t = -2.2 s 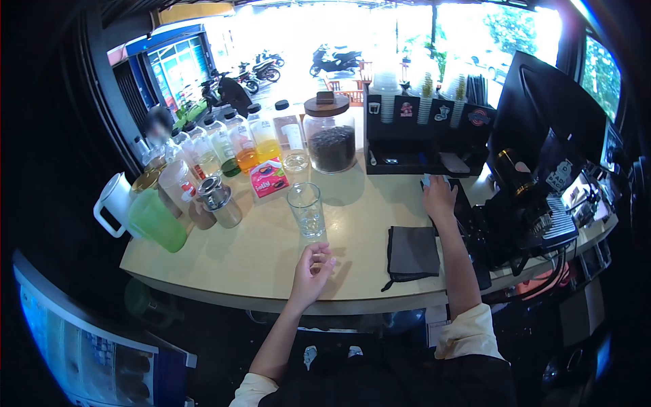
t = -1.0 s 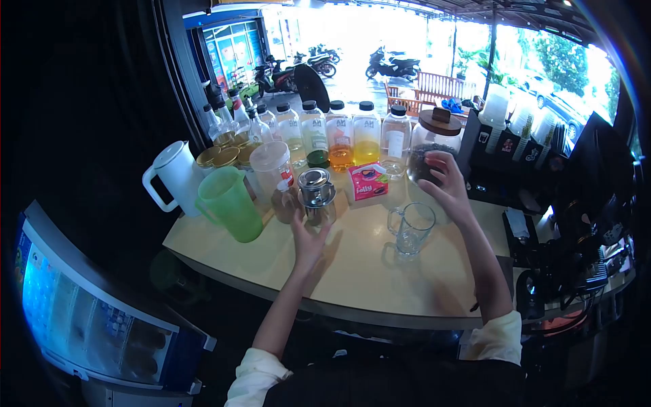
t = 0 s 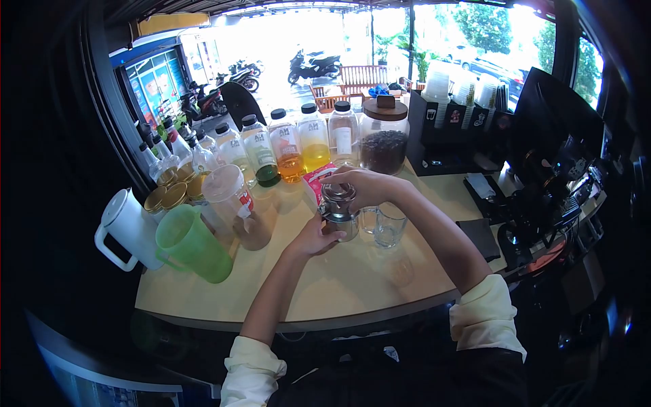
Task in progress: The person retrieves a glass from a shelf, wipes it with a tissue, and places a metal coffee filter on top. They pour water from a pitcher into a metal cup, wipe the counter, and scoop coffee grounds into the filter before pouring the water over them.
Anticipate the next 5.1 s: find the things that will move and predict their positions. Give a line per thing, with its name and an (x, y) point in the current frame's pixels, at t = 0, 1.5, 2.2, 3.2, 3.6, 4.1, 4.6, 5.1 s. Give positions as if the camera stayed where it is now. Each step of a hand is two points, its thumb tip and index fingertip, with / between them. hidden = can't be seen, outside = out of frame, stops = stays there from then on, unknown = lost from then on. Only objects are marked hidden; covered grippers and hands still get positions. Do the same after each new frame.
small steel pitcher: (342, 228) (373, 198) (431, 183) stops
metal coffee filter: (339, 203) (400, 201) (408, 192) stops
round metal filter lid: (338, 190) (406, 186) (426, 203) (424, 212) stops
perforated metal filter press: hidden hidden (395, 196) (405, 174) (410, 165) (412, 181) (406, 180) (403, 189)
left hand: (346, 232)/(337, 207) (354, 223)/(321, 198) (392, 227)/(369, 198) (382, 214)/(356, 183) (398, 175)/(388, 161) (405, 167)/(403, 164) (369, 181)/(362, 171) (371, 189)/(366, 182)
right hand: (355, 211)/(321, 180) (397, 212)/(390, 174) (431, 176)/(420, 190) (401, 174)/(402, 178) (431, 161)/(430, 158) (433, 168)/(426, 159) (415, 167)/(411, 162) (412, 183)/(414, 179)

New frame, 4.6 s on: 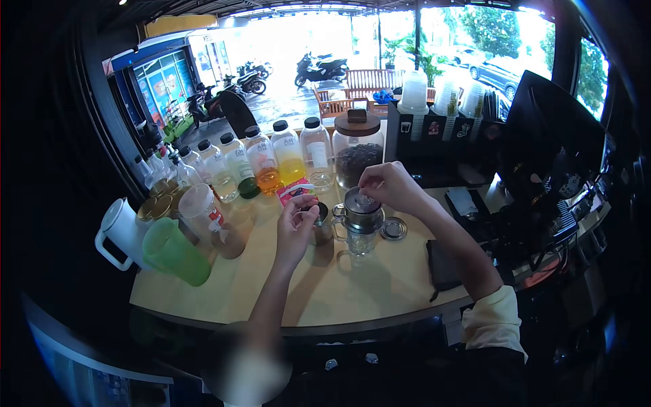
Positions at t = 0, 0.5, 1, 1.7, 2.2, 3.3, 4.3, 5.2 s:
small steel pitcher: (321, 226) (321, 226) (321, 226) (309, 222) (312, 281) (213, 326) (207, 323) (213, 320)
green plastic pitcher: (176, 251) (176, 251) (176, 251) (176, 251) (176, 251) (172, 256) (186, 282) (196, 280)
left hand: (315, 204)/(312, 193) (319, 212)/(316, 203) (309, 214)/(307, 206) (326, 233)/(299, 208) (328, 296)/(306, 251) (148, 249)/(153, 242) (167, 257)/(168, 257) (182, 260)/(179, 255)
right hand: (366, 189)/(363, 184) (363, 206)/(366, 201) (368, 205)/(364, 201) (369, 231)/(367, 218) (333, 260)/(318, 231) (278, 281)/(285, 290) (271, 287)/(278, 299) (272, 287)/(277, 297)

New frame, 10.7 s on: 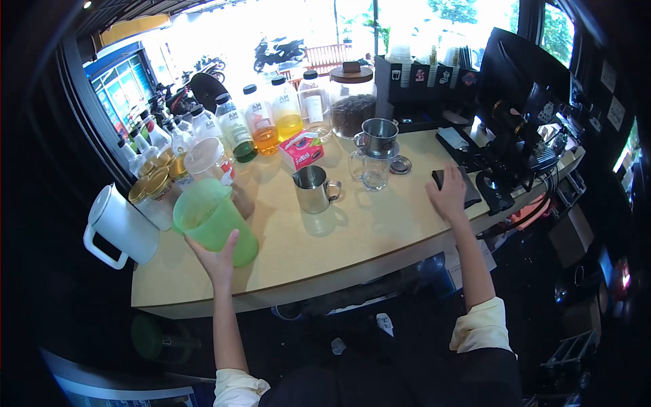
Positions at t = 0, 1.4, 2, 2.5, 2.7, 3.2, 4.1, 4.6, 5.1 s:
green plastic pitcher: (215, 221) (183, 233) stops
dark gray folded cloth: (457, 187) (337, 240) (440, 176) (439, 168) stops
clear plastic coffee grounds jar: (217, 173) (217, 173) (223, 176) (298, 197) (347, 192) (360, 204) (349, 204) (262, 233) (225, 243)
translucent round plastic lid: (203, 156) (203, 156) (206, 153) (289, 183) (356, 175) (386, 173) (366, 178) (253, 185) (260, 195)
left hand: (236, 229)/(192, 216) (243, 242)/(208, 230) (243, 178)/(200, 183) (319, 216)/(262, 200) (345, 218)/(295, 198) (353, 226)/(315, 192) (351, 232)/(307, 192) (290, 258)/(245, 214) (261, 263)/(217, 224)
right hand: (428, 182)/(439, 166) (332, 265)/(323, 245) (430, 184)/(428, 171) (405, 161)/(404, 142) (361, 208)/(353, 140) (384, 205)/(353, 151) (366, 203)/(327, 156) (296, 202)/(221, 200) (252, 191)/(265, 156)

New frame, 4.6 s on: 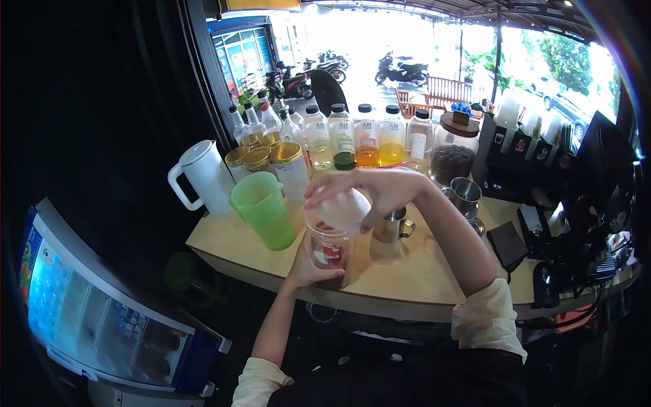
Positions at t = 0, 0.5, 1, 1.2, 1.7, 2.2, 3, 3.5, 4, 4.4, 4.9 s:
clear plastic coffee grounds jar: (332, 242) (304, 236) (306, 234) (318, 229) (330, 257) (330, 260) (327, 258) (328, 257) (333, 252) (348, 235) (355, 231)
translucent round plastic lid: (340, 206) (347, 207) (356, 200) stops
white plastic spoon: hidden hidden hidden hidden hidden hidden hidden hidden (322, 268) (348, 242) (361, 236)
left hand: (345, 270)/(324, 219) (319, 263)/(297, 216) (321, 261)/(299, 217) (331, 254)/(303, 211) (345, 267)/(318, 230) (345, 271)/(319, 233) (344, 270)/(315, 230) (344, 271)/(315, 229) (347, 267)/(315, 225) (347, 255)/(324, 214) (353, 254)/(329, 211)
right hand: (369, 230)/(310, 205) (338, 201)/(360, 175) (340, 198)/(351, 185) (324, 190)/(326, 189) (337, 273)/(338, 271) (333, 271)/(329, 255) (334, 269)/(334, 265) (335, 273)/(335, 271) (352, 266)/(348, 263) (383, 240)/(374, 239) (399, 233)/(392, 232)

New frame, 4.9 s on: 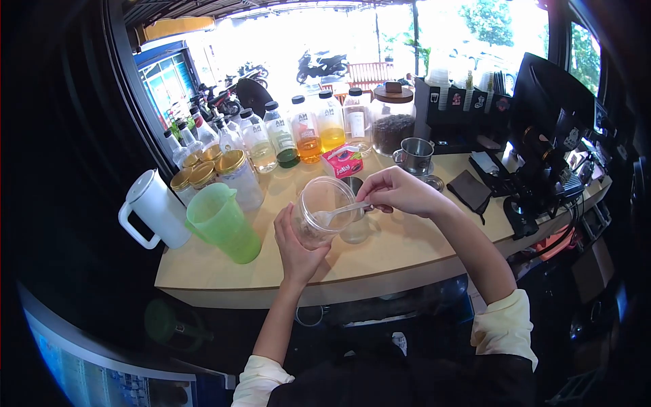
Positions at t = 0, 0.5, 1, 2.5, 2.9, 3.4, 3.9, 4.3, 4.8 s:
clear plastic coffee grounds jar: (321, 214) (350, 196) (363, 195) hidden (356, 207) (355, 207) (358, 205) (363, 203) (332, 213)
white plastic spoon: (332, 214) (384, 155) (431, 134) (429, 137) (430, 138) (430, 140) (429, 134) (393, 153) (332, 196)
left hand: (326, 238)/(290, 202) (364, 223)/(323, 185) (392, 215)/(345, 185) unknown
right hand: (368, 199)/(361, 202) (422, 140)/(418, 144) (458, 130)/(455, 130) (453, 136)/(453, 135) (454, 139)/(453, 137) (455, 141)/(455, 140) (455, 133)/(453, 132) (429, 136)/(424, 135) (362, 171)/(355, 171)

